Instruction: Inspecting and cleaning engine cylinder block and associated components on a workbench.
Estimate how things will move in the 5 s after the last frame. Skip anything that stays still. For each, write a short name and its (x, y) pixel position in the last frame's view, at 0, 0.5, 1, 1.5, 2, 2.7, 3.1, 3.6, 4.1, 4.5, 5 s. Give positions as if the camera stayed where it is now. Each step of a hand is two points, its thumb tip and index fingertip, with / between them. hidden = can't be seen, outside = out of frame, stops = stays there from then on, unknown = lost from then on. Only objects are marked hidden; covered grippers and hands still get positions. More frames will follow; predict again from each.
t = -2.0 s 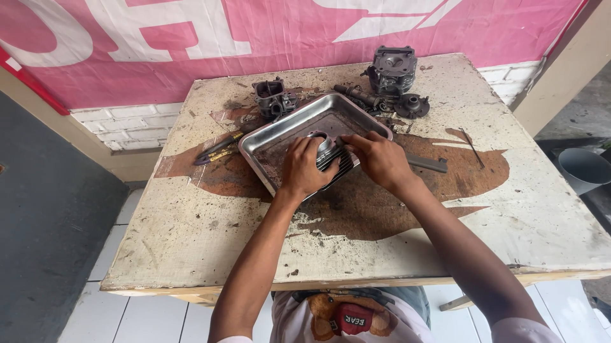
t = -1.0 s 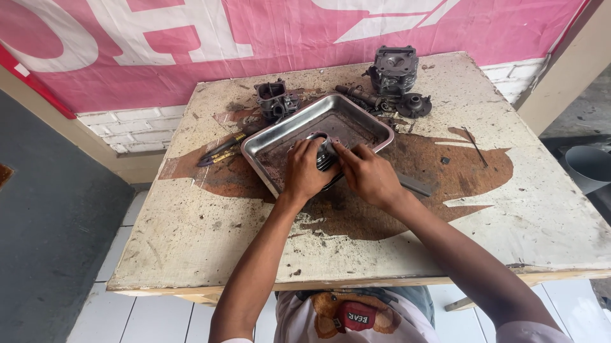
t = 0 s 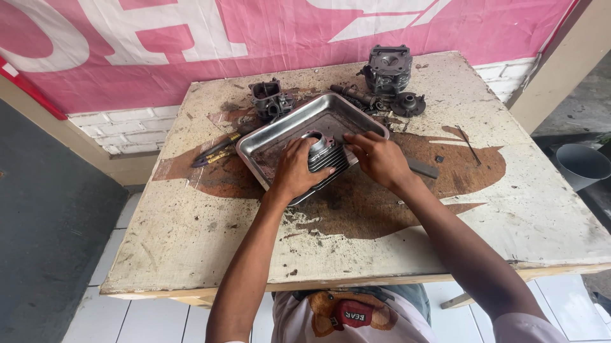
left hand: (330, 172)/(317, 143) (327, 173)/(319, 146) (332, 167)/(319, 145) (332, 166)/(319, 145) (332, 165)/(319, 144) (334, 165)/(318, 144) (341, 162)/(321, 143) (336, 167)/(317, 148) stops

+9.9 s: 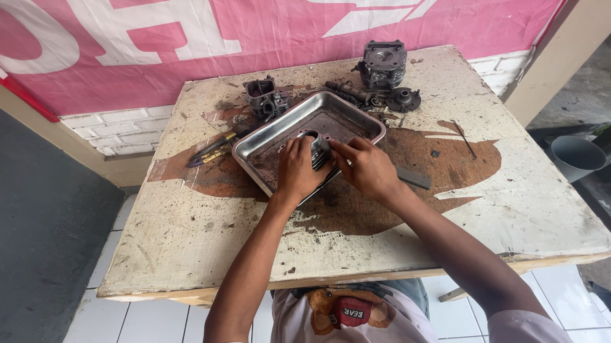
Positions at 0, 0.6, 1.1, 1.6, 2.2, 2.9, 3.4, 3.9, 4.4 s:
left hand: (333, 163)/(315, 144) (334, 163)/(315, 144) (333, 160)/(314, 144) (333, 162)/(315, 143) (332, 164)/(314, 143) (330, 164)/(313, 144) (332, 163)/(314, 143) (320, 147)/(315, 141) (312, 145)/(314, 139)
right hand: (336, 155)/(330, 145) (339, 152)/(337, 144) (333, 159)/(331, 150) (336, 155)/(334, 149) (342, 149)/(343, 141) (341, 150)/(341, 144) (342, 148)/(344, 140) (338, 153)/(337, 145) (339, 152)/(338, 143)

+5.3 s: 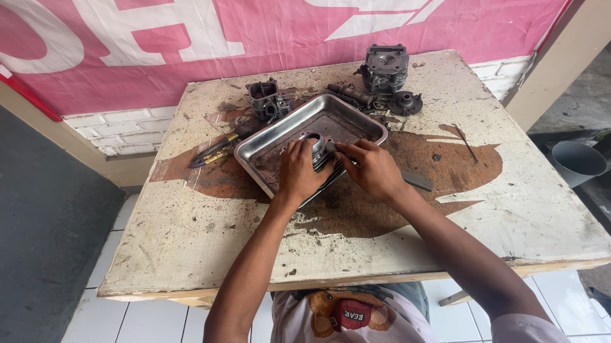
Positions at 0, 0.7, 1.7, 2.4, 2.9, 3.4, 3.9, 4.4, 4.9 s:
right hand: (339, 157)/(338, 148) (343, 154)/(342, 145) (345, 152)/(344, 141) (339, 157)/(338, 145) (338, 157)/(336, 149) (334, 163)/(333, 155) (330, 166)/(329, 161) (329, 170)/(328, 162) (333, 165)/(331, 158)

